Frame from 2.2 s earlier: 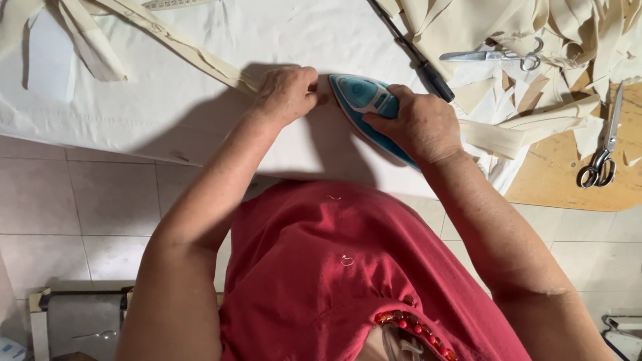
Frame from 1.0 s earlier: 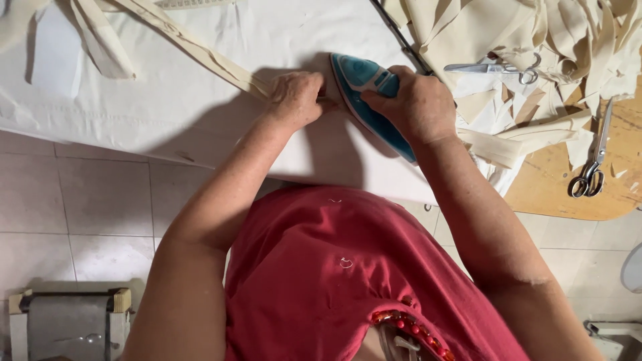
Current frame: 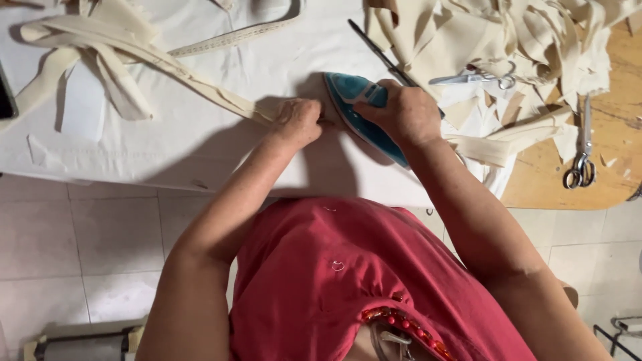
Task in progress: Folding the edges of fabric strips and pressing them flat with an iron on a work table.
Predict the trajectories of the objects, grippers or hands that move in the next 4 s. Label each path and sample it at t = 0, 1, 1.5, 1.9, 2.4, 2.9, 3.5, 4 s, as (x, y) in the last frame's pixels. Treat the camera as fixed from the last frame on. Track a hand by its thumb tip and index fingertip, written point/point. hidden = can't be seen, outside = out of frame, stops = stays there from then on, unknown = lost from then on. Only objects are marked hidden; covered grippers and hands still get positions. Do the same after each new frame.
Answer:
blue and white steam iron: (366, 110) (534, 147) (508, 105) (494, 151) (484, 147) stops
long folded cream fabric strip: (246, 108) (379, 218) (426, 260) (449, 280) (462, 320) outside outside outside
left hand: (319, 122)/(313, 122) (186, 258)/(225, 201) unknown
right hand: (359, 110)/(379, 90) (547, 156)/(561, 144) (517, 124)/(534, 113) (486, 178)/(503, 168) outside/(451, 283) outside outside outside

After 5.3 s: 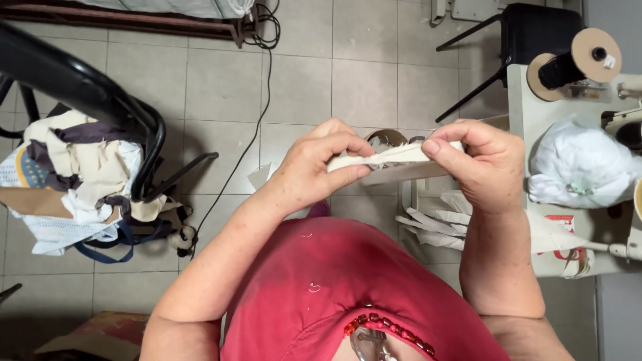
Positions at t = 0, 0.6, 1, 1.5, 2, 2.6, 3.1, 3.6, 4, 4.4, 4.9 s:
long folded cream fabric strip: (395, 156) (423, 20) (390, 15) (384, 5) (353, 1) outside outside outside outside outside outside
left hand: (368, 175)/(370, 158) (394, 29)/(397, 34) outside/(395, 5) (360, 38)/(364, 30) outside/(347, 9) outside outside outside outside outside outside
right hand: (426, 143)/(430, 146) (448, 3)/outside (396, 23)/(386, 38) (383, 12)/(385, 3) outside outside outside outside outside outside outside

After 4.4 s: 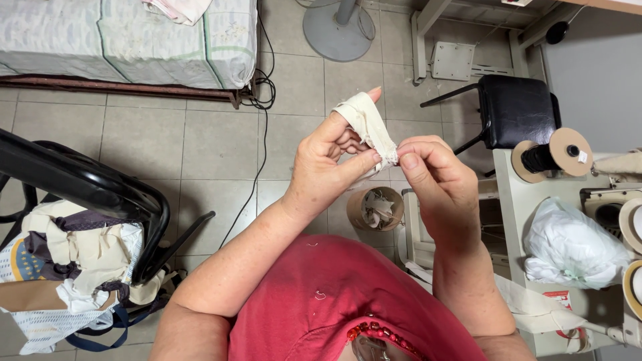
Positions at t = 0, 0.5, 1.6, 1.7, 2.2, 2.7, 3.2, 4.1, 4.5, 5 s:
long folded cream fabric strip: (371, 126) (372, 123) (379, 122) (381, 124) (374, 122) (376, 119) (375, 124) (384, 129) (358, 117) (367, 117)
left hand: (381, 153)/(369, 98) (387, 156)/(367, 92) (390, 155)/(379, 93) (389, 156)/(383, 98) (388, 154)/(372, 85) (393, 155)/(379, 97) (385, 148)/(386, 111) (394, 161)/(399, 126) (362, 141)/(360, 94) (372, 144)/(373, 103)
right hand: (404, 153)/(396, 160) (402, 158)/(401, 163) (403, 156)/(410, 158) (402, 158)/(412, 158) (404, 157)/(408, 158) (398, 153)/(412, 147) (388, 157)/(402, 152) (394, 153)/(400, 139) (386, 171)/(394, 165) (386, 151)/(388, 145)

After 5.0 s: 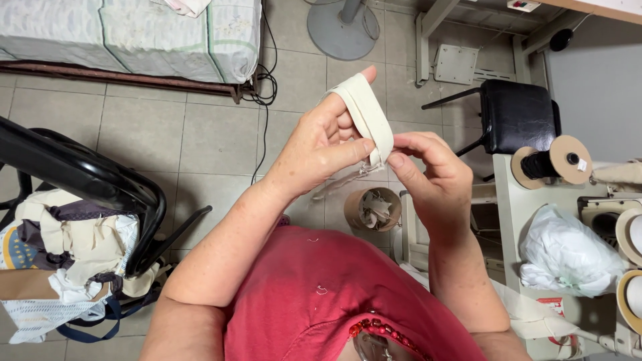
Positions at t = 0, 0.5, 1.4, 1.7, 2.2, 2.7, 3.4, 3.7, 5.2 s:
long folded cream fabric strip: (371, 118) (374, 123) (380, 152) (381, 153) (382, 146) (383, 145) (381, 139) (380, 142) (401, 137)
left hand: (376, 145)/(379, 104) (377, 160)/(375, 106) (372, 148)/(376, 138) (371, 151)/(379, 141) (378, 152)/(377, 132) (379, 153)/(374, 133) (372, 155)/(367, 141) (371, 162)/(371, 142) (362, 200)/(368, 188)
right hand: (389, 153)/(392, 147) (404, 145)/(396, 161) (395, 154)/(397, 152) (393, 153)/(394, 156) (391, 149)/(392, 154) (392, 153)/(393, 157) (384, 153)/(388, 160) (387, 153)/(389, 159) (448, 98)/(443, 71)

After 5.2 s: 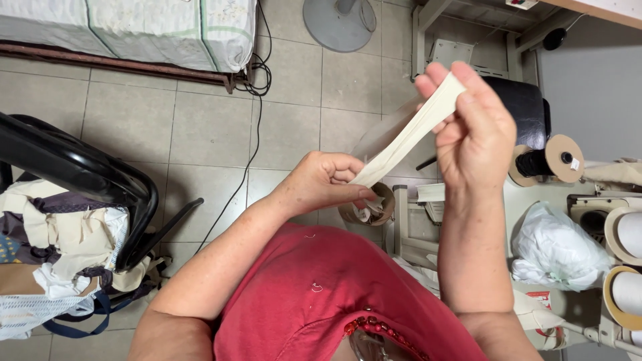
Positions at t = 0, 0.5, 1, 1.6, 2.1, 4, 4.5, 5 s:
long folded cream fabric strip: (411, 132) (430, 117) (431, 113) (430, 110) (374, 107) outside outside outside
left hand: (369, 196)/(375, 183) (362, 187)/(371, 174) (345, 186)/(369, 172) (362, 189)/(374, 168) (374, 124)/(390, 115) unknown
right hand: (461, 94)/(456, 66) (512, 51)/(512, 33) (517, 39)/(524, 26) (512, 36)/(517, 16) (433, 64)/(391, 71) outside outside outside

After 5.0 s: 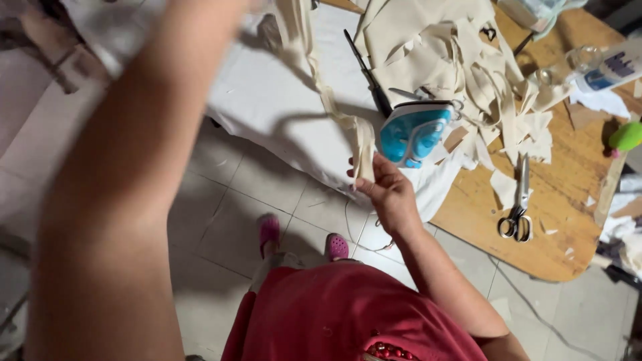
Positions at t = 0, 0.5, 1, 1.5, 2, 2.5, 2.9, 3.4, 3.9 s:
long folded cream fabric strip: (326, 95) (297, 59) (307, 81) (309, 88) (301, 92) (303, 96) (302, 105) (282, 103) (284, 107)
left hand: (305, 30)/(293, 38) (323, 123)/(334, 130) (336, 136)/(352, 149) (350, 181)/(351, 165) (337, 186)/(335, 185) (331, 181)/(331, 180) (319, 186)/(322, 181) (306, 197)/(301, 194) (302, 195)/(297, 195)
right hand: (354, 183)/(367, 153) (315, 156)/(323, 149) (339, 176)/(344, 176) (347, 183)/(356, 183) (344, 192)/(347, 188) (336, 190)/(341, 188) (326, 194)/(335, 189) (309, 207)/(310, 203) (309, 196)/(321, 189)

